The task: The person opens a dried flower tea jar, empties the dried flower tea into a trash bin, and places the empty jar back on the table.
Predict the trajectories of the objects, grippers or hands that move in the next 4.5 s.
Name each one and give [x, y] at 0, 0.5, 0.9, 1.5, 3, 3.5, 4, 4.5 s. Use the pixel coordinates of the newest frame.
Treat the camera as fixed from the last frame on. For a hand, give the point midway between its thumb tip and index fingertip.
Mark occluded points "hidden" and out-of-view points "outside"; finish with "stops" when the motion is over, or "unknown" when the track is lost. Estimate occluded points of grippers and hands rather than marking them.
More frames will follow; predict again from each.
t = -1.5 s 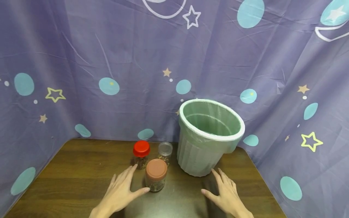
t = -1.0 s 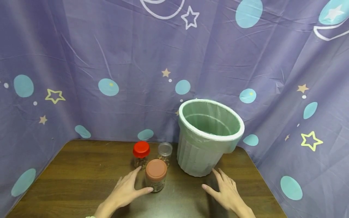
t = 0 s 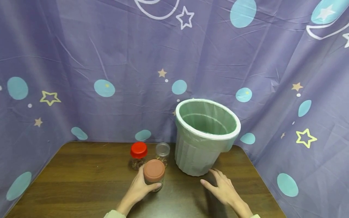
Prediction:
clear wide jar of dried flower tea: [154, 179] [154, 180] [155, 180] [160, 180] [172, 185] stops
terracotta-brown screw lid: [154, 170] [154, 169] [155, 170] [161, 173] [178, 178] [178, 178] stops
left hand: [150, 173] [151, 175] [152, 176] [156, 178] [174, 184] [173, 185] [175, 183] [172, 184]
right hand: [202, 174] [197, 174] [194, 174] [188, 174] [171, 174] [171, 174] [173, 172] [169, 170]

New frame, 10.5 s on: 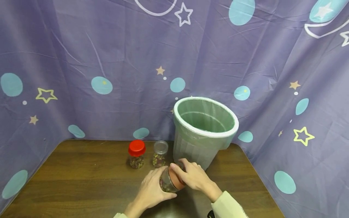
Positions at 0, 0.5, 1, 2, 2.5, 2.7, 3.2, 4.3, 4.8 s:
right hand: [171, 164] [170, 171] [168, 171] [173, 164] [171, 168] stops

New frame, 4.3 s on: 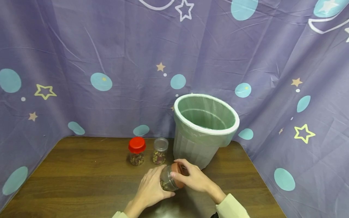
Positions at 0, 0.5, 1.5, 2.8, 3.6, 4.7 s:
terracotta-brown screw lid: [178, 174] [178, 174] [181, 172] [191, 172] [199, 174] [208, 175]
right hand: [170, 167] [172, 167] [174, 165] [184, 167] [190, 169] [200, 170]

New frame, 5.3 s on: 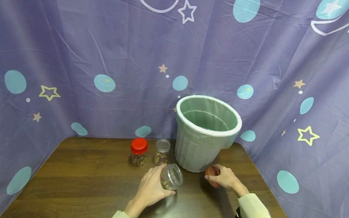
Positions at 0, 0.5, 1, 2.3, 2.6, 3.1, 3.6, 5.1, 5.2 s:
clear wide jar of dried flower tea: [171, 177] [170, 177] [170, 178] [170, 177] [170, 177] [170, 177] [171, 176] [168, 171] [167, 170]
terracotta-brown screw lid: [213, 177] [217, 180] [217, 181] [214, 182] [213, 183] [213, 184] stops
left hand: [166, 178] [166, 178] [166, 178] [165, 178] [166, 178] [166, 178] [167, 177] [163, 172] [163, 170]
right hand: [206, 171] [209, 173] [210, 175] [207, 178] [205, 180] [205, 183] [204, 183] [213, 165] [215, 162]

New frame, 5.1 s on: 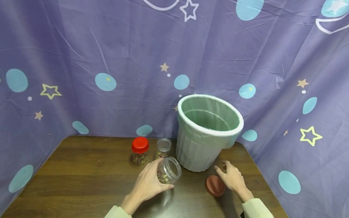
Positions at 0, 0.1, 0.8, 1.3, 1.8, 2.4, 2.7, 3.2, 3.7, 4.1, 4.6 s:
clear wide jar of dried flower tea: [168, 171] [168, 169] [167, 160] [163, 150] [163, 145] [162, 142] [158, 139] [158, 128] [158, 122] [158, 118] [164, 110]
left hand: [164, 171] [164, 170] [163, 160] [160, 151] [160, 147] [158, 143] [155, 140] [154, 129] [155, 123] [155, 119] [161, 112]
right hand: [214, 164] [216, 161] [233, 143] [244, 131] [242, 122] [240, 122] [236, 126] [235, 126] [234, 127] [232, 123] [235, 127]

